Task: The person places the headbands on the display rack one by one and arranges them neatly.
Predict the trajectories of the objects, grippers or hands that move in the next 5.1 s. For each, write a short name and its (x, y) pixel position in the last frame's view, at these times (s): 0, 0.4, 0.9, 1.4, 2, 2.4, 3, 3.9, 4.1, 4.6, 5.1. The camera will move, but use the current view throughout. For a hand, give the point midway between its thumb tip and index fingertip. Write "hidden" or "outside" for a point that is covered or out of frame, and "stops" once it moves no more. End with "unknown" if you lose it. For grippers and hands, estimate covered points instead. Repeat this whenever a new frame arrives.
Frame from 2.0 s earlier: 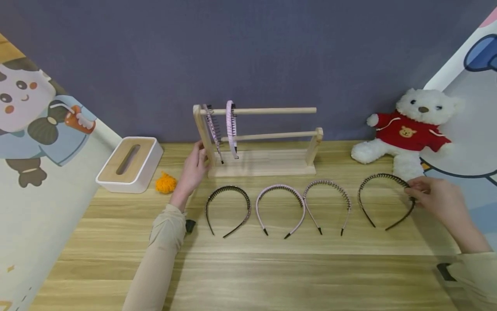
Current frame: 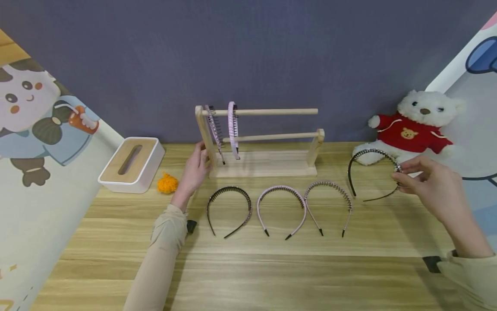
black rhinestone headband: (374, 173) (372, 167) (367, 159) (362, 152) (359, 141) (354, 135) (342, 122) (319, 112) (311, 111) (289, 109) (270, 110)
right hand: (402, 175) (399, 171) (391, 164) (385, 162) (379, 153) (373, 147) (362, 135) (334, 123) (324, 123) (300, 121) (279, 121)

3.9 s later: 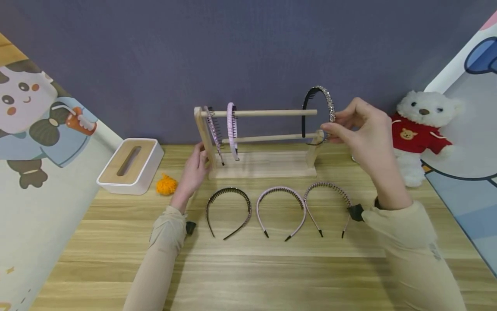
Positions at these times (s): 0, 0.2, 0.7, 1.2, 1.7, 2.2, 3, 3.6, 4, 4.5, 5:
black rhinestone headband: (318, 113) (311, 111) (288, 110) (270, 110) (258, 116) (253, 123) (251, 127) stops
right hand: (333, 124) (324, 124) (300, 122) (278, 122) (265, 128) (259, 134) (255, 134) (265, 137) (281, 139) (303, 144) (320, 157)

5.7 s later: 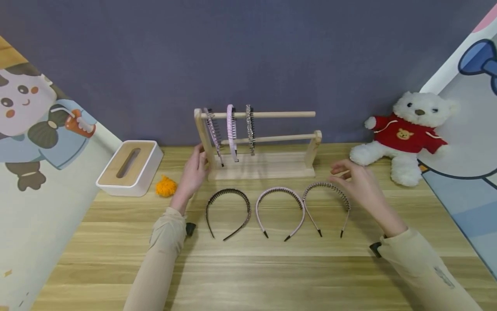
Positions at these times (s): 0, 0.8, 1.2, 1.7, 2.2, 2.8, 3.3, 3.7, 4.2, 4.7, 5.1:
thin pink beaded headband: (327, 206) (327, 206) (327, 206) (327, 206) (327, 206) (329, 205) (332, 199) (333, 193) (337, 187) (334, 177) (332, 171)
right hand: (333, 172) (344, 188) (345, 193) (344, 196) (346, 198) (348, 196) (353, 187) (355, 182) (359, 176) (357, 168) (357, 162)

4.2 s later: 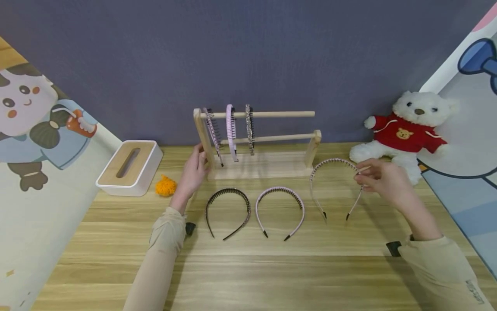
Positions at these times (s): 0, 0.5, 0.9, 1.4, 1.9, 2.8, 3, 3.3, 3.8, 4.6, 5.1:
thin pink beaded headband: (336, 187) (334, 177) (331, 170) (330, 162) (331, 155) (331, 139) (330, 136) (327, 130) (318, 120) (291, 110) (275, 113)
right hand: (359, 175) (356, 168) (356, 161) (357, 155) (357, 151) (354, 139) (352, 137) (348, 132) (337, 122) (307, 114) (288, 119)

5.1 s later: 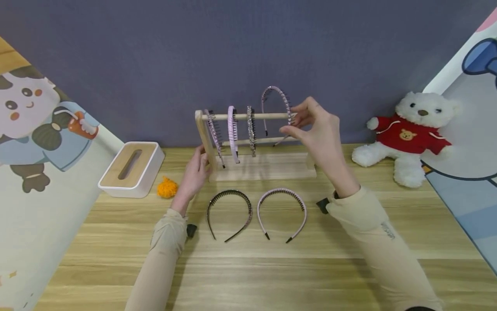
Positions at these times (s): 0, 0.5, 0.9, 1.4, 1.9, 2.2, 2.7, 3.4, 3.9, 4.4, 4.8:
thin pink beaded headband: (276, 114) (269, 125) (267, 131) stops
right hand: (290, 120) (281, 130) (276, 136) (276, 136) (279, 138) (283, 141) (291, 153) (296, 185) (297, 197) (299, 202) (300, 205)

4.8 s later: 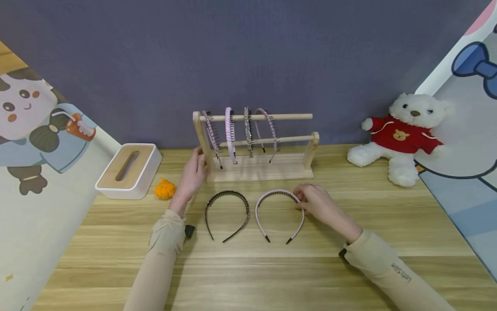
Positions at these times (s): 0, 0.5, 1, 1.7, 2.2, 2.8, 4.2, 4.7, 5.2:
light pink toothed headband: (280, 214) (281, 212) (285, 206) (293, 198) (300, 191) (309, 183) (318, 158) (321, 147) (320, 139)
right hand: (297, 204) (299, 201) (304, 194) (313, 186) (322, 181) (330, 176) (341, 158) (345, 146) (343, 139)

